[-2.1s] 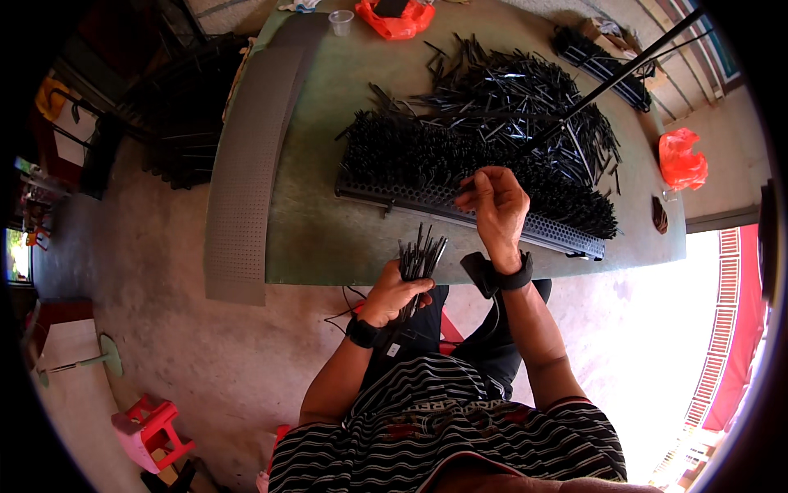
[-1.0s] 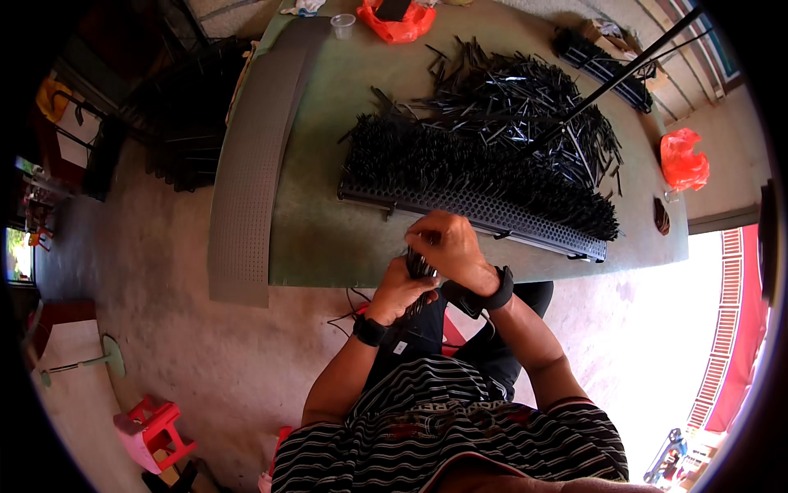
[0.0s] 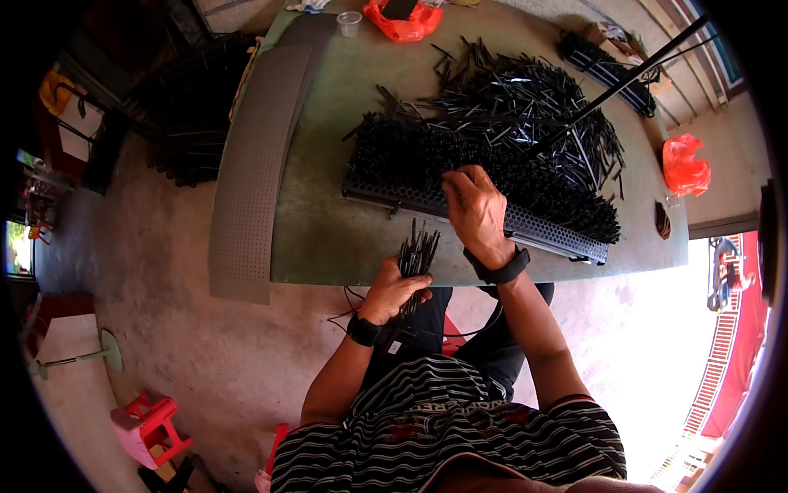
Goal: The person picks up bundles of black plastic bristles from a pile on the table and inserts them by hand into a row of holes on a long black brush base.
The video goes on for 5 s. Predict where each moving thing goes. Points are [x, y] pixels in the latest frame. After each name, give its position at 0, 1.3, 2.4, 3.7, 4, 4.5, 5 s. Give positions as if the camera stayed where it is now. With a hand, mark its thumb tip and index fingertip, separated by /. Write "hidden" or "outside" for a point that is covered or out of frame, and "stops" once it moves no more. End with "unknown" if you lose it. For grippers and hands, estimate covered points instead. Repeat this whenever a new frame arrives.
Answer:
bundle of black plastic bristles: [416, 258] [407, 259] [396, 258] [387, 250] [391, 249] stops
left hand: [432, 278]/[426, 275] [425, 275]/[421, 272] [421, 270]/[417, 265] [409, 270]/[407, 255] stops
right hand: [445, 194]/[445, 184] [438, 193]/[439, 187] [395, 244]/[406, 237] [405, 201]/[406, 196] [401, 252]/[404, 246] [438, 191]/[444, 184] [429, 179]/[431, 176]

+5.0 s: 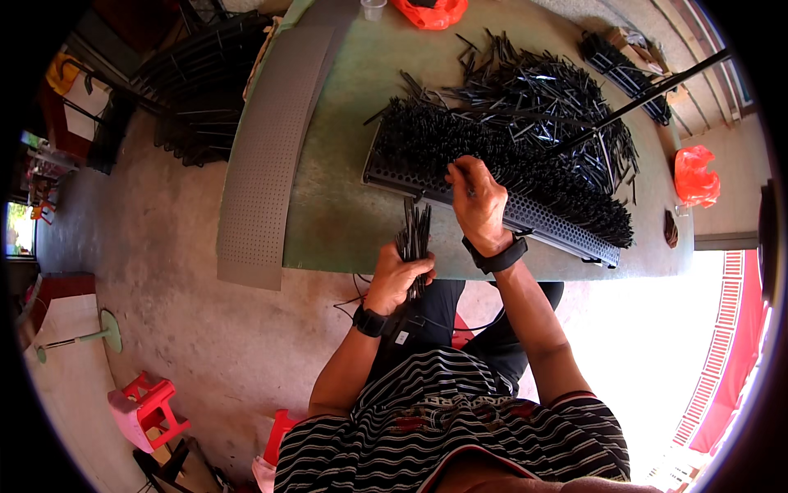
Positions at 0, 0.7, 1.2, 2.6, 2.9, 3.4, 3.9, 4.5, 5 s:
bundle of black plastic bristles: [415, 238] [419, 244] [417, 240] [437, 241] [426, 238] stops
left hand: [434, 261]/[431, 244] [443, 262]/[435, 252] [434, 263]/[433, 245] [448, 265]/[448, 252] [437, 252]/[442, 243] stops
right hand: [455, 170]/[458, 166] [424, 225]/[429, 223] [477, 179]/[488, 170] [481, 195]/[474, 197] [464, 214]/[456, 216] [506, 184]/[506, 173] [485, 170]/[486, 161] [453, 289]/[438, 280] [478, 243]/[476, 233]

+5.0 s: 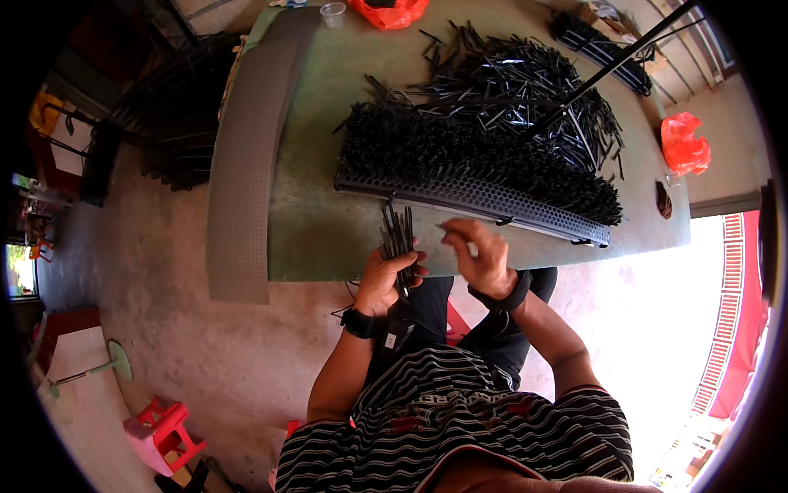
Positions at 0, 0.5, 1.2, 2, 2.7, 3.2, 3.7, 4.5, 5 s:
bundle of black plastic bristles: [399, 240] [402, 239] [406, 244] [398, 245] [399, 255] [420, 302] [408, 241] [411, 233] [424, 228]
left hand: [415, 254]/[417, 242] [417, 256]/[418, 244] [417, 247]/[423, 248] [411, 250]/[414, 244] [418, 264]/[423, 260] [433, 278]/[448, 283] [417, 237]/[431, 230] [409, 208]/[416, 209] [446, 234]/[450, 221]
right hand: [454, 238]/[450, 229] [460, 173]/[461, 164] [419, 242]/[416, 226] [457, 182]/[461, 173] [423, 246]/[398, 222] [437, 282]/[426, 269] [415, 270]/[420, 277] [468, 227]/[428, 241] [480, 223]/[448, 216]

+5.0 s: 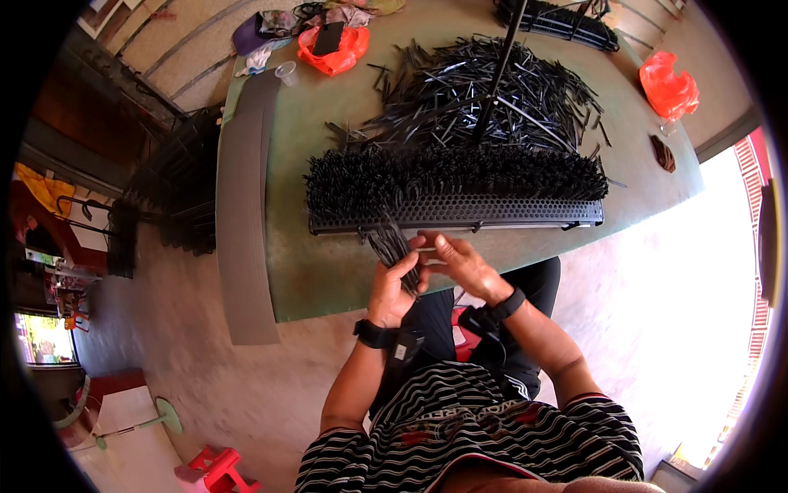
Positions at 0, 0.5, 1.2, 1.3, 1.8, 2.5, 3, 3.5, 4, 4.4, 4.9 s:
single black plastic bristle: hidden [425, 244] [446, 190] hidden hidden hidden hidden hidden hidden hidden hidden
single black plastic bristle: hidden hidden hidden hidden hidden hidden hidden hidden [448, 240] [470, 192] hidden
left hand: [414, 253]/[420, 240] [426, 269]/[428, 260] [420, 260]/[419, 256] [419, 260]/[417, 258] [426, 253]/[424, 247] [422, 256]/[419, 248] [422, 254]/[422, 245] [425, 256]/[420, 251] [432, 254]/[431, 250] [423, 258]/[424, 247] [425, 255]/[425, 249]
right hand: [441, 236]/[418, 236] [432, 217]/[431, 225] [441, 183]/[441, 172] [436, 188]/[432, 177] [446, 195]/[446, 191] [436, 196]/[440, 193] [458, 181]/[465, 174] [440, 188]/[444, 184] [455, 206]/[453, 207] [466, 184]/[469, 172] [437, 220]/[442, 217]

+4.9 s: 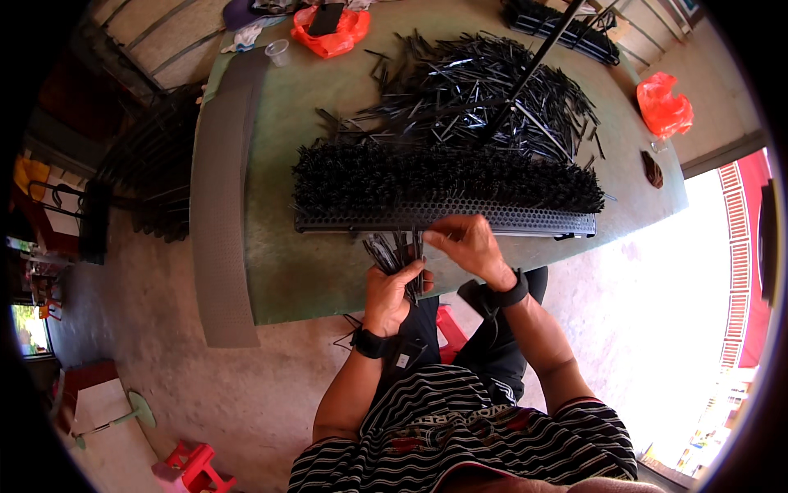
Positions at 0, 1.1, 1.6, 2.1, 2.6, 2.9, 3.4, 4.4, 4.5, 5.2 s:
bundle of black plastic bristles: [398, 256] [397, 259] [396, 263] [392, 278] [381, 269] stops
left hand: [420, 261]/[419, 255] [421, 263]/[421, 254] [417, 266]/[418, 256] [417, 288]/[416, 275] [401, 275]/[402, 266] [394, 273]/[395, 263] stops
right hand: [435, 225]/[439, 222] [473, 189]/[476, 184] [459, 215]/[460, 210] [437, 251]/[433, 261] [454, 201]/[462, 188] [446, 196]/[451, 182] [435, 197]/[437, 189] [420, 193]/[425, 190] [418, 192]/[423, 190] [443, 196]/[452, 183]

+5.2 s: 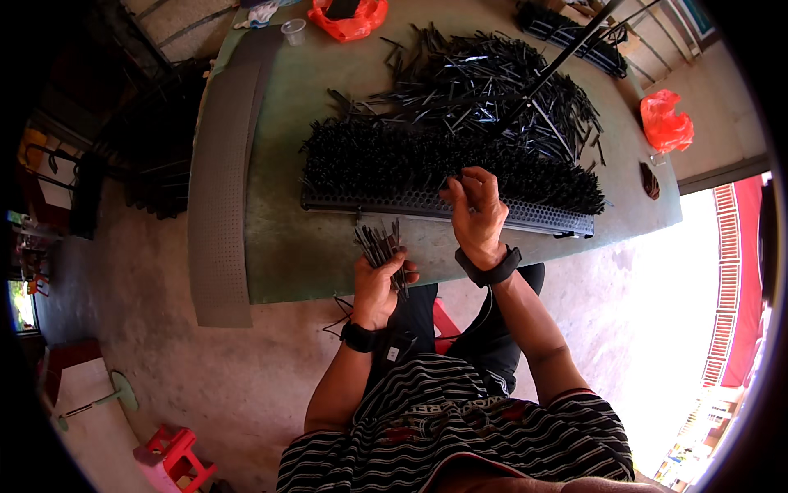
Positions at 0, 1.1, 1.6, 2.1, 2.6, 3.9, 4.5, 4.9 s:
single black plastic bristle: hidden [423, 240] [445, 209] hidden hidden hidden hidden hidden
left hand: [401, 252]/[401, 241] [413, 263]/[415, 250] [408, 269]/[412, 255] [405, 254]/[405, 251] [397, 258]/[399, 250] [394, 256]/[394, 243] [396, 259]/[396, 249] [392, 259]/[391, 244]
right hand: [456, 183]/[465, 171] [427, 214]/[422, 219] [473, 184]/[463, 184] [423, 256]/[429, 242] [448, 187]/[455, 180] [442, 183]/[446, 175] [413, 205]/[417, 194] [444, 185]/[453, 175]

